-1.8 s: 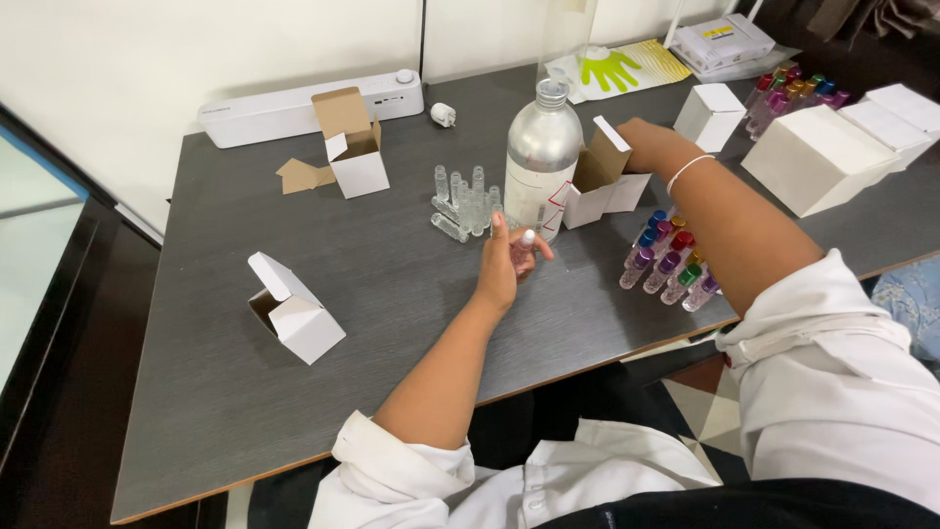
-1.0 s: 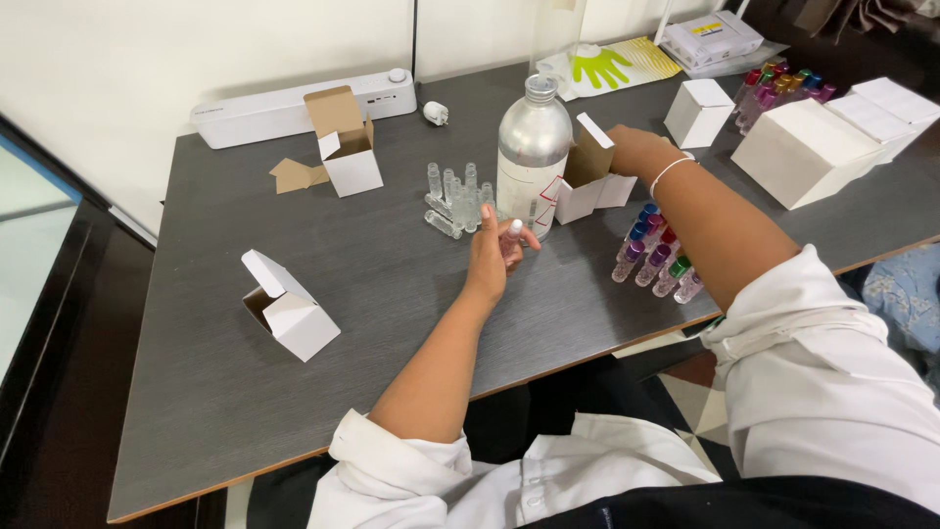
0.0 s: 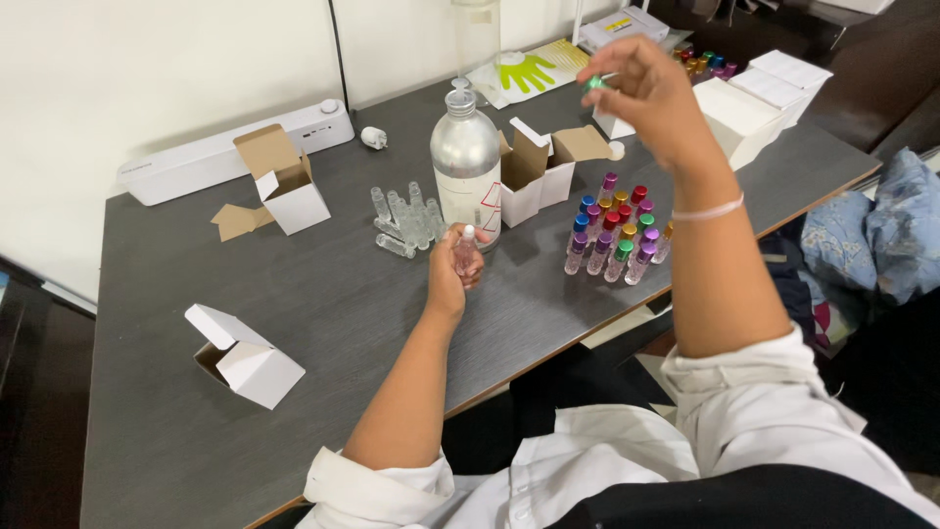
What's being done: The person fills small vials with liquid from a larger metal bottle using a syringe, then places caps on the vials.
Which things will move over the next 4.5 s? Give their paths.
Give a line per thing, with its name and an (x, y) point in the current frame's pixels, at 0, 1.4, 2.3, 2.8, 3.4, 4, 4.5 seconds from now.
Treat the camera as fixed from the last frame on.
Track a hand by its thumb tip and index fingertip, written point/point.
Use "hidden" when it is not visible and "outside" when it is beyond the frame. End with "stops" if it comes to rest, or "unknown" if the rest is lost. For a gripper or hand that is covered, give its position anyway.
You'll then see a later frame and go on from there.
small glass vial with roller top: (466, 251) (467, 251) (488, 245) (509, 252) (673, 200) (660, 219) (653, 217)
green metallic vial cap: (593, 85) (474, 220) (511, 233) (531, 238) (697, 184) (667, 199) (659, 200)
left hand: (452, 233)/(484, 242) (463, 240)/(467, 227) (501, 248)/(498, 233) (518, 263)/(516, 237) (466, 255)/(485, 261) (431, 238)/(423, 231) (368, 223)/(375, 258)
right hand: (595, 94)/(597, 71) (512, 242)/(506, 191) (514, 231)/(523, 224) (535, 228)/(537, 244) (687, 184)/(696, 183) (657, 205)/(665, 203) (652, 200)/(658, 207)

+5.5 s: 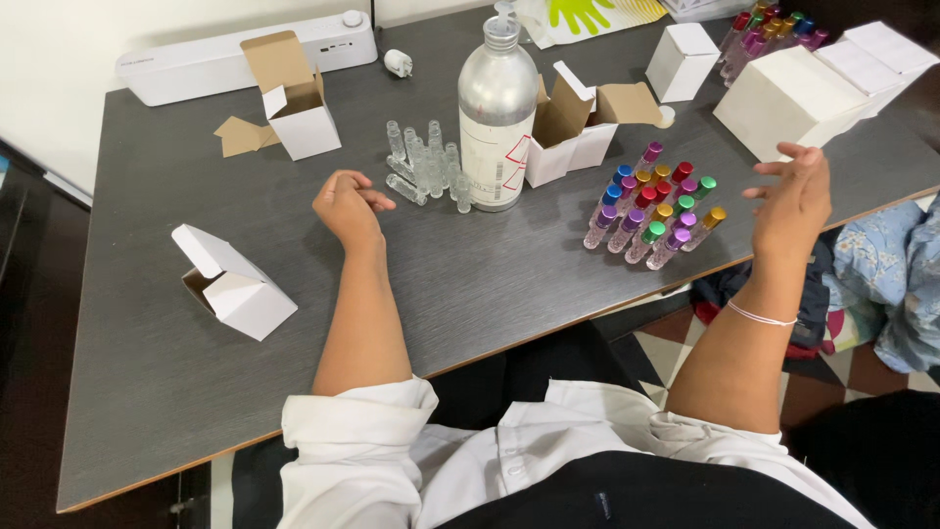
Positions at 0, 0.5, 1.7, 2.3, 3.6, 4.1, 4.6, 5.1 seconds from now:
small clear glass vial: (407, 190) (407, 189) (408, 198) (414, 209) (415, 9) (424, 12) stops
clear syringe with long needle: (504, 18) (504, 18) outside outside outside outside outside outside
left hand: (352, 187)/(368, 189) (396, 184)/(399, 151) (402, 211)/(408, 195) (409, 221)/(412, 206) (411, 4)/outside (417, 5)/outside (423, 10)/outside (426, 10)/outside
right hand: (819, 154)/(779, 150) (683, 121)/(647, 126) outside outside outside outside outside outside

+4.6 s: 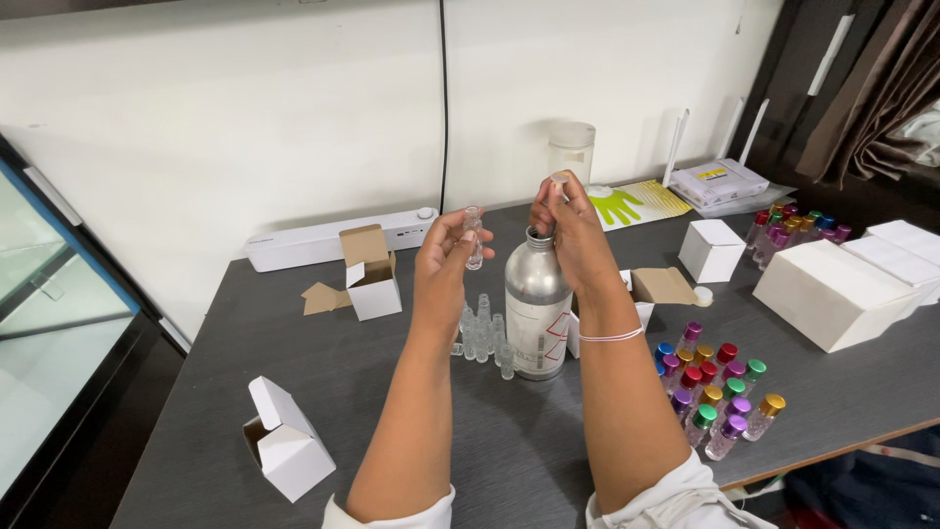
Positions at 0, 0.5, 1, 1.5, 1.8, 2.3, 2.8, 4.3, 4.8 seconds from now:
small clear glass vial: (473, 238) (474, 238) (475, 240) (479, 241) (477, 243) (491, 246) (490, 247) (480, 248) (456, 238)
clear syringe with long needle: (552, 204) (556, 202) (585, 194) (616, 192) (660, 194) (742, 217) (732, 215) (711, 220) (702, 222)
left hand: (469, 234)/(477, 213) (472, 234)/(479, 213) (472, 236)/(479, 214) (477, 240)/(482, 217) (476, 239)/(480, 217) (493, 240)/(501, 223) (494, 248)/(505, 230) (480, 255)/(492, 232) (459, 245)/(466, 218)
right hand: (553, 178)/(541, 195) (563, 176)/(543, 189) (620, 165)/(599, 154) (658, 169)/(637, 152) (719, 184)/(696, 161) (826, 215)/(800, 207) (816, 213)/(789, 205) (811, 225)/(782, 198) (762, 227)/(765, 200)

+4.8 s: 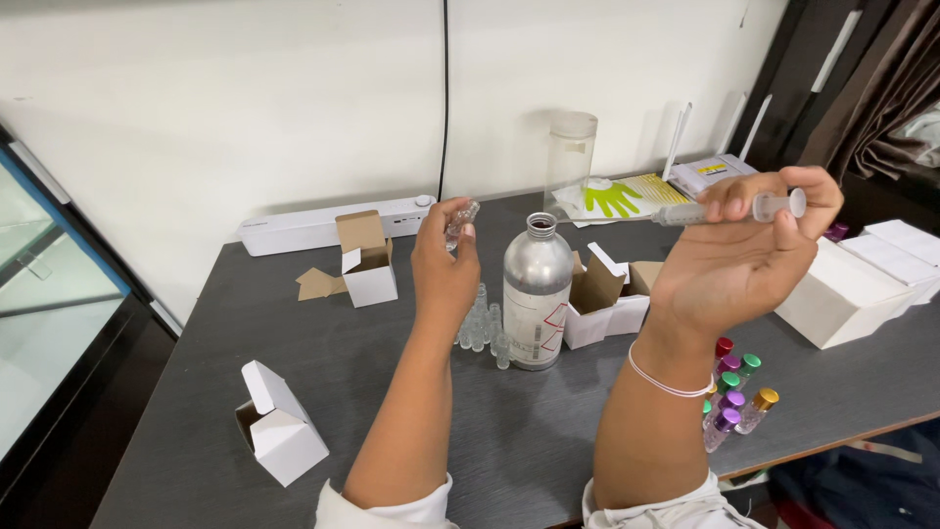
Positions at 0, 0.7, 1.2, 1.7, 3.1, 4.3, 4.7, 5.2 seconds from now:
small clear glass vial: (460, 225) (460, 226) (459, 226) (460, 224) (466, 234) (474, 244) stops
clear syringe with long needle: (717, 212) (567, 193) (556, 200) (559, 196) (780, 196) (671, 190) (658, 191) (662, 193)
left hand: (462, 232)/(470, 204) (464, 229)/(470, 201) (463, 229)/(467, 201) (464, 228)/(469, 201) (472, 234)/(477, 214) (479, 249)/(493, 230) stops
right hand: (780, 218)/(783, 190) (590, 165)/(578, 146) (581, 165)/(581, 136) (582, 162)/(577, 134) (904, 206)/(829, 182) (748, 175)/(722, 155) (736, 179)/(722, 154) (738, 181)/(729, 156)

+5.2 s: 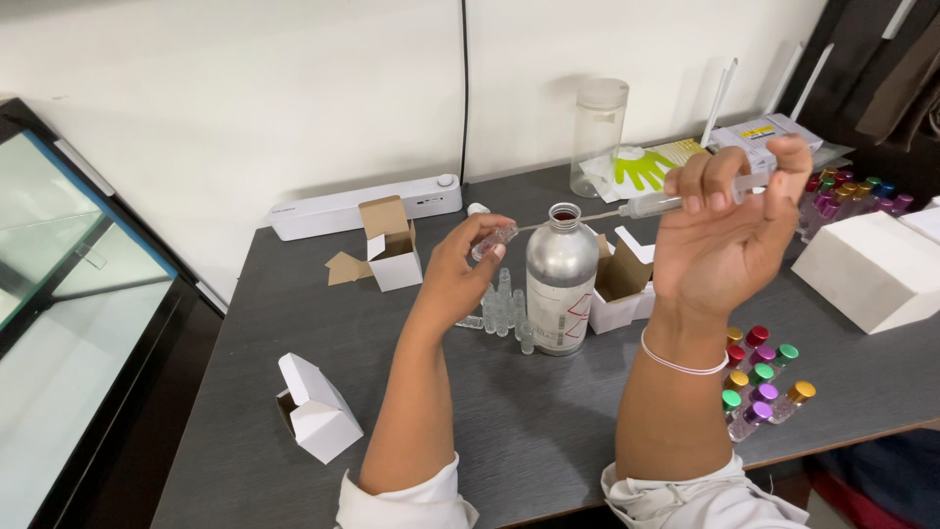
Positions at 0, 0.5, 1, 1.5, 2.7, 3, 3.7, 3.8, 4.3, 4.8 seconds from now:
small clear glass vial: (493, 241) (469, 232) (464, 231) (466, 234) (466, 236) (465, 236) (478, 241) (488, 246) (500, 253) (496, 250)
clear syringe with long needle: (690, 194) (723, 199) (590, 187) (580, 197) (584, 191) (592, 190) (825, 221) (798, 223) (715, 210) (741, 214)
left hand: (496, 248)/(513, 228) (472, 238)/(482, 213) (467, 236)/(478, 211) (469, 240)/(480, 215) (470, 241)/(479, 218) (468, 243)/(479, 218) (483, 246)/(494, 224) (492, 250)/(505, 228) (505, 258)/(520, 238) (501, 256)/(517, 236)
right hand: (776, 182)/(767, 154) (807, 188)/(806, 157) (616, 161)/(619, 127) (600, 161)/(590, 133) (607, 160)/(583, 147) (622, 161)/(610, 135) outside/(918, 186) (939, 243)/(893, 184) (811, 197)/(779, 163) (855, 209)/(821, 172)

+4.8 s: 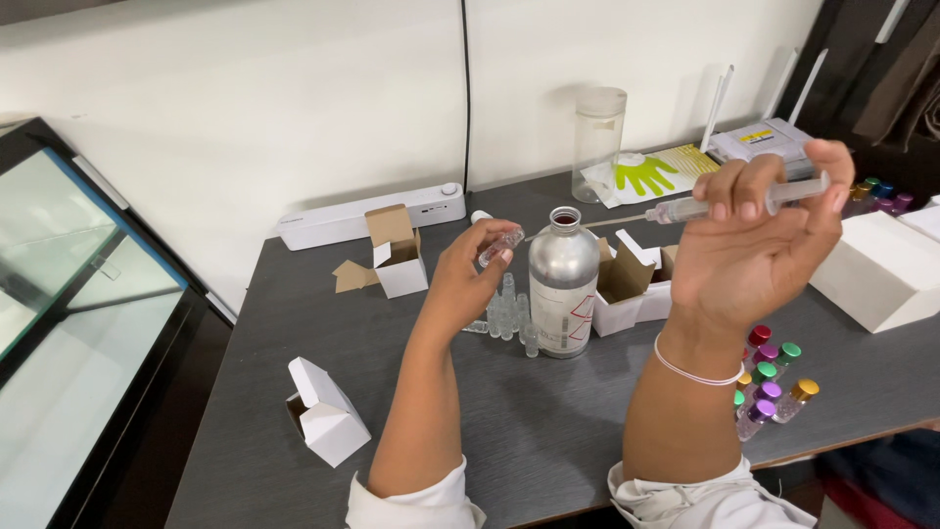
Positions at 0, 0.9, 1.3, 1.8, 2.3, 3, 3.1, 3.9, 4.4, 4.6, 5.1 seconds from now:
clear syringe with long needle: (730, 201) (679, 204) (679, 206) (753, 214) (644, 173) (579, 189) (578, 191) (585, 187) (684, 187) (760, 210) (742, 211)
right hand: (834, 192)/(803, 159) (762, 193)/(746, 165) (759, 193)/(756, 164) (845, 220)/(851, 176) (660, 175)/(675, 127) (605, 164)/(596, 135) (605, 164)/(595, 136) (610, 161)/(583, 141) (760, 191)/(723, 147) (867, 230)/(822, 160) (856, 221)/(810, 156)

